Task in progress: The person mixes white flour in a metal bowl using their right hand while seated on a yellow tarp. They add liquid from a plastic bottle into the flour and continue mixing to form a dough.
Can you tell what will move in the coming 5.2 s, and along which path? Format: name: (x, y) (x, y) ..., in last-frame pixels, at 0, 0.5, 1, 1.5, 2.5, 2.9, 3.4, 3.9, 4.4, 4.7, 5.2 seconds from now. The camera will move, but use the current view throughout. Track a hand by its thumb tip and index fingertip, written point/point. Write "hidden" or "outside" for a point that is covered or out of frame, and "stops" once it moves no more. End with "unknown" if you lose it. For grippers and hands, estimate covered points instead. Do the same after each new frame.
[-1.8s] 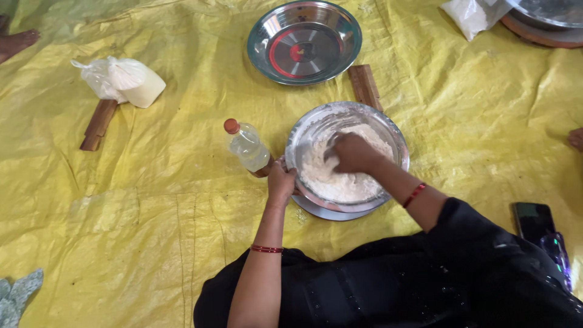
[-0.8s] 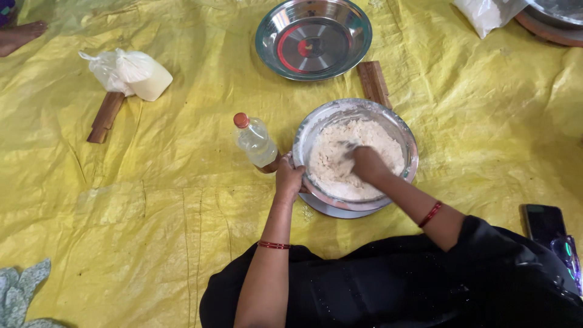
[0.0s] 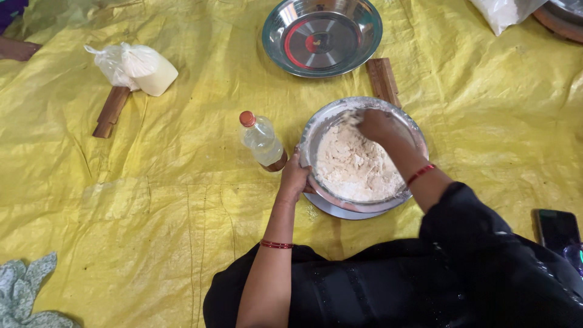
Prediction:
right hand: (357, 126)/(356, 118) (349, 182)/(340, 176) (358, 174)/(344, 153) (360, 132)/(358, 127) (337, 155)/(339, 119) (356, 182)/(338, 172) (364, 191)/(344, 160) (349, 150)/(340, 144) (363, 137)/(369, 118) (334, 160)/(323, 139) (400, 166)/(378, 144)

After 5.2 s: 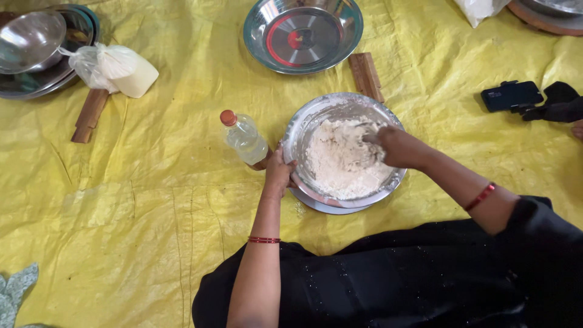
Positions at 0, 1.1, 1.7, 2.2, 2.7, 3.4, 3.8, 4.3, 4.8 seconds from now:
left hand: (297, 159)/(286, 138) (298, 160)/(284, 142) (292, 160)/(289, 146) (299, 167)/(289, 147) (300, 163)/(299, 159) (304, 168)/(292, 148) (304, 166)/(292, 148) (304, 167)/(290, 141) (306, 169)/(295, 147)
right hand: (386, 159)/(364, 139) (348, 137)/(340, 129) (315, 133)/(310, 121) (324, 177)/(323, 174) (367, 124)/(375, 123) (348, 146)/(340, 128) (355, 140)/(363, 136) (353, 147)/(364, 119) (338, 157)/(322, 143)

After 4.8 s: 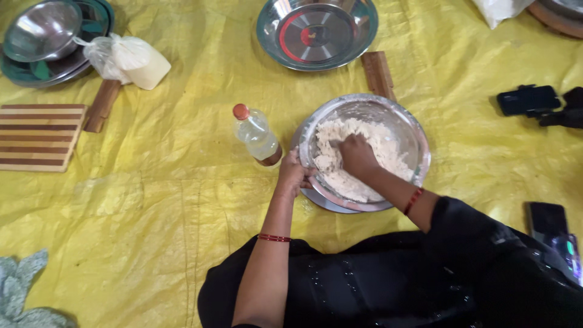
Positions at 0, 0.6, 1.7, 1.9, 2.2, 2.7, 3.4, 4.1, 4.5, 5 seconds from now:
steel mixing bowl: (364, 152) (360, 147) (358, 144) (359, 141) (360, 143) (355, 144) (356, 144) stops
white flour dough: (357, 159) (354, 155) (350, 153) stops
left hand: (314, 168)/(304, 146) (314, 164)/(302, 151) (313, 167)/(295, 140) (313, 166)/(294, 139) (314, 166)/(300, 142) (313, 166)/(294, 139) (312, 167)/(293, 137) (315, 166)/(300, 142) (314, 166)/(296, 138) (315, 165)/(298, 137)
right hand: (347, 157)/(332, 143) (355, 135)/(368, 121) (360, 139)/(343, 117) (358, 125)/(368, 109) (357, 134)/(362, 122) (356, 133)/(346, 121) (361, 119)/(372, 106) (374, 165)/(372, 129) (376, 122)/(380, 117) (370, 137)/(373, 129)

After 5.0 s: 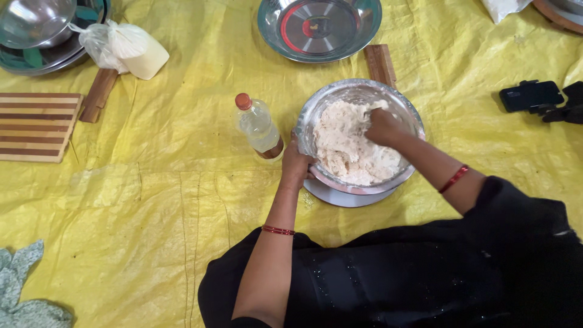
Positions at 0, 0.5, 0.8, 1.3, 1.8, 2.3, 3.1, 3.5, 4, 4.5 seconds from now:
left hand: (314, 159)/(298, 130) (314, 160)/(302, 132) (313, 161)/(295, 128) (314, 162)/(299, 132) (314, 160)/(306, 144) (315, 159)/(305, 143) (316, 160)/(301, 142) stops
right hand: (369, 132)/(372, 124) (329, 128)/(332, 117) (340, 160)/(328, 156) (360, 145)/(356, 118) (339, 134)/(324, 121) (357, 118)/(359, 115) (375, 113)/(372, 112) (366, 108)/(365, 99) (376, 118)/(377, 110) (371, 116)/(374, 106)

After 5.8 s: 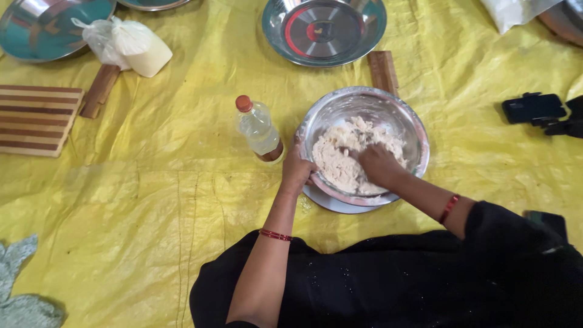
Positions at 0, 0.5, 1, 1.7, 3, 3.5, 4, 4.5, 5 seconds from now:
white flour dough: (353, 157) (352, 149) (348, 144) (345, 150) (353, 151) (350, 146) stops
left hand: (314, 167)/(297, 133) (320, 162)/(304, 136) (324, 167)/(315, 156) (302, 177)/(289, 174) (291, 133)/(245, 115) (251, 96)/(239, 80) (258, 104)/(241, 82) (246, 179)/(231, 174) (284, 126)/(244, 109)
right hand: (370, 167)/(350, 152) (358, 134)/(355, 126) (356, 145)/(358, 120) (381, 120)/(377, 107) (373, 149)/(382, 131) (369, 160)/(369, 141) (383, 151)/(385, 137) (380, 138)/(379, 124) (378, 144)/(386, 132)

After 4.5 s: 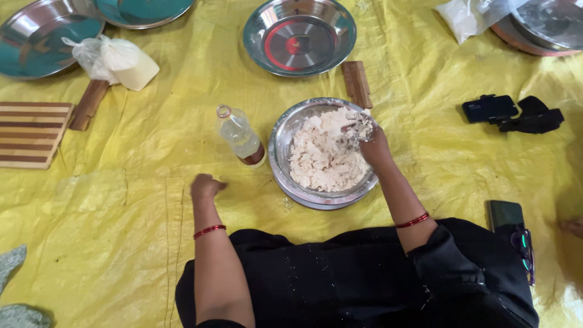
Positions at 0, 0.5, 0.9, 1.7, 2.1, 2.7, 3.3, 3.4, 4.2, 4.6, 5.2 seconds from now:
clear plastic bottle with red label: (241, 137) (237, 130) (243, 125) (265, 131) (267, 130) (265, 130) (266, 116) (258, 111) (262, 114) stops
left hand: (228, 185)/(213, 182) (260, 133)/(221, 118) (258, 131)/(227, 113) (272, 131)/(285, 102) (283, 128)/(299, 104) (281, 126)/(298, 103) (282, 125)/(261, 89) (272, 123)/(245, 89) (271, 117)/(267, 87) (286, 118)/(300, 95) (281, 120)/(299, 97)
right hand: (355, 141)/(353, 127) (355, 147)/(362, 134) (351, 143)/(360, 135) (352, 123)/(343, 113) (353, 119)/(336, 110) (349, 120)/(334, 109) (327, 106)/(315, 107) (329, 104)/(319, 108) (339, 93)/(333, 94) (337, 109)/(324, 106) (342, 117)/(323, 113)

